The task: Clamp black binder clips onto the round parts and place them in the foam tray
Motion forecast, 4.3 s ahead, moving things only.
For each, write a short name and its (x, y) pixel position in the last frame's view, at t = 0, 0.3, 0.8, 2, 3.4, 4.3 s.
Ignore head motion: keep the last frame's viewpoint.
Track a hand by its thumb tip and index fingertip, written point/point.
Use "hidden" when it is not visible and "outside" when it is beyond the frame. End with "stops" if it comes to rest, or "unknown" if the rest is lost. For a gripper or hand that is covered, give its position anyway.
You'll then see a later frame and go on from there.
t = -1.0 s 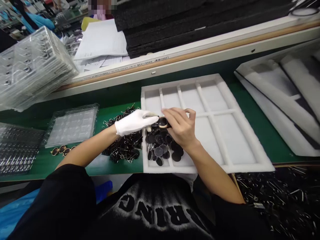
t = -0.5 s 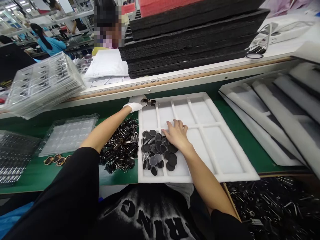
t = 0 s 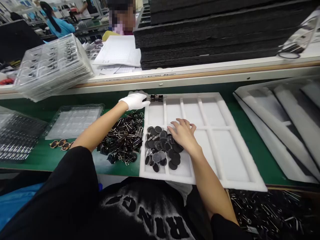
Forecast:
gold round watch case: hidden (78, 144) (80, 146) (152, 129) (156, 135) (152, 144)
black round disc: hidden hidden (160, 131) (156, 129) (157, 138) (152, 146)
black binder clip: hidden hidden hidden hidden (130, 116) (146, 139)
left hand: (149, 103)/(147, 100) (104, 119)/(106, 117) (84, 148)/(80, 141) (156, 133)/(157, 117) (132, 120)/(125, 124) (146, 137)/(132, 139)
right hand: (169, 127)/(170, 124) (165, 133)/(164, 133) (157, 132)/(160, 129) (158, 127)/(161, 125) (156, 137)/(156, 134) (152, 146)/(152, 142)

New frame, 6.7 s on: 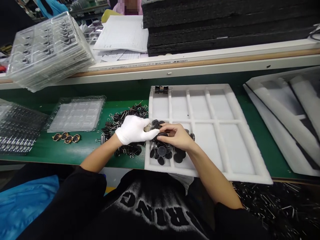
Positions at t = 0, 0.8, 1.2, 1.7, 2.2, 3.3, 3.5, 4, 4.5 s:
gold round watch case: (162, 135) (167, 132) (167, 129) (168, 131) (167, 123) (181, 114) (180, 116) (162, 90) (162, 91)
black round disc: (163, 136) (168, 133) (168, 131) (169, 132) (167, 121) hidden hidden hidden hidden
black binder clip: (169, 133) (172, 133) (173, 130) (174, 132) (173, 124) (189, 117) (188, 119) (167, 91) (166, 92)
black binder clip: (154, 128) (160, 130) (160, 128) (161, 129) (161, 122) (172, 115) (171, 115) hidden hidden
left hand: (157, 130)/(143, 131) (153, 130)/(142, 131) (152, 125)/(141, 128) (153, 128)/(142, 130) (167, 120)/(158, 126) (183, 115)/(177, 119) (182, 117)/(176, 120) (163, 94)/(161, 92) (162, 92)/(158, 88)
right hand: (156, 139)/(157, 134) (161, 138)/(159, 128) (161, 134)/(160, 126) (161, 136)/(160, 131) (171, 123)/(164, 115) (202, 106)/(186, 118) (196, 106)/(184, 119) (186, 107)/(186, 102) (177, 114)/(175, 109)

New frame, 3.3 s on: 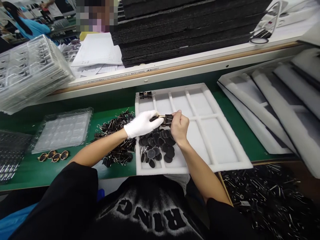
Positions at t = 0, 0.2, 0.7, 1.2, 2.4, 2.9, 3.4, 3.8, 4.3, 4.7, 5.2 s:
gold round watch case: (161, 117) (161, 119) (144, 97) (145, 97) (145, 102) stops
black binder clip: (168, 119) (167, 121) (149, 97) (149, 98) (148, 103) stops
black binder clip: (154, 119) (154, 119) hidden hidden (142, 102) stops
gold round watch case: hidden hidden hidden hidden (71, 163) (71, 163) (78, 160) (72, 160) (134, 140) (134, 138) (141, 136)
black round disc: hidden hidden hidden hidden (156, 130) (156, 128) (157, 124) (149, 126) (142, 136) (141, 138) (144, 136)
left hand: (164, 118)/(160, 121) (163, 120)/(159, 123) (146, 100)/(145, 98) (146, 98)/(143, 94) (72, 154)/(72, 149) (82, 154)/(82, 145) (91, 158)/(88, 153) (91, 146)/(88, 138) (145, 137)/(139, 134) (140, 141)/(135, 141) (114, 123)/(113, 121)
right hand: (178, 107)/(168, 119) (173, 108)/(167, 121) (166, 110)/(168, 105) (161, 117)/(160, 113) (157, 131)/(157, 127) (156, 129)/(158, 125) (156, 124)/(158, 120) (147, 128)/(151, 122) (140, 139)/(145, 133) (139, 140)/(140, 134) (144, 137)/(144, 133)

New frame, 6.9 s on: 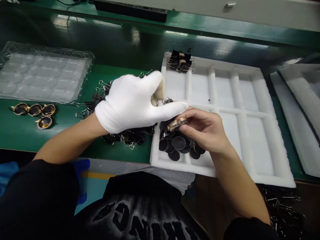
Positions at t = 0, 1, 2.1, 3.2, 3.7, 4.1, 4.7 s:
gold round watch case: (177, 124) (188, 114) (189, 114) (181, 127) (179, 124) (201, 99) (194, 104)
black round disc: (178, 127) (189, 115) (190, 115) (181, 131) (193, 115) (202, 103) (196, 108)
black binder clip: (169, 105) (183, 111) (182, 111) (193, 121) (188, 124) (217, 98) (213, 102)
black binder clip: hidden hidden hidden (180, 108) (172, 117) (184, 101) (183, 107)
left hand: (178, 103)/(157, 105) (170, 108)/(144, 109) (175, 105)/(157, 115) (174, 113)/(163, 113) (173, 126)/(152, 117) (172, 107)/(153, 115) (174, 115)/(157, 120)
right hand: (178, 128)/(177, 122) (185, 115)/(183, 109) (179, 122)/(184, 112) (177, 134)/(182, 119) (172, 137)/(176, 126) (202, 99)/(201, 98) (196, 107)/(199, 102)

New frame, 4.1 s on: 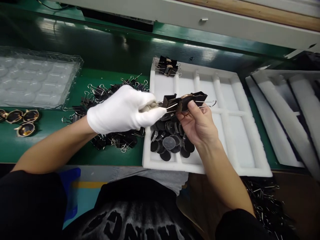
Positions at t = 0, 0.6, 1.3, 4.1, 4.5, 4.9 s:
gold round watch case: (186, 101) (181, 105) (170, 65) (169, 73) stops
black round disc: (186, 104) (181, 108) hidden hidden hidden hidden
black binder clip: (198, 99) (194, 103) (177, 68) (174, 75) stops
black binder clip: (170, 103) (171, 108) (163, 65) (163, 73) stops
gold round watch case: (26, 129) (26, 129) hidden hidden (164, 106) (164, 102)
black round disc: hidden hidden hidden (179, 114) (187, 109) (189, 108)
left hand: (159, 108)/(142, 117) (162, 116)/(146, 122) (166, 71)/(162, 64) unknown
right hand: (186, 101)/(186, 99) (180, 108)/(184, 103) (200, 99)/(204, 87) (178, 128)/(178, 111) (192, 111)/(185, 107) (194, 106)/(187, 107)

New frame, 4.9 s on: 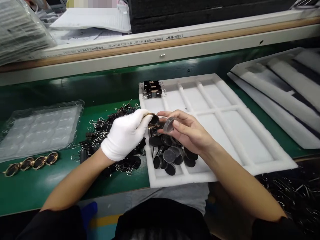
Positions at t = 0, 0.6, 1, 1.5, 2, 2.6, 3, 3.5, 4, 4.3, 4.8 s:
gold round watch case: (153, 121) (160, 123) (164, 124) (165, 124) (166, 124) (162, 127) (157, 138) (158, 149) (169, 119) (168, 120) (179, 113)
black round disc: (170, 124) (160, 128) (164, 127) (164, 125) (166, 124) (163, 127) (158, 141) (158, 151) (170, 119) (169, 121) (180, 112)
black binder clip: hidden hidden hidden hidden hidden (140, 121) (156, 124) (152, 137) (155, 123) (157, 123) (179, 124)
left hand: (150, 117)/(150, 116) (156, 121)/(164, 117) (159, 124)/(164, 118) (160, 125)/(163, 119) unknown
right hand: (171, 122)/(169, 123) (161, 127)/(159, 123) (158, 134)/(167, 128) (158, 131)/(178, 121) (164, 123)/(166, 118) (161, 126)/(165, 121) (157, 143)/(158, 134) (158, 155)/(157, 145) (167, 118)/(171, 115) (165, 120)/(169, 116) (175, 110)/(172, 112)

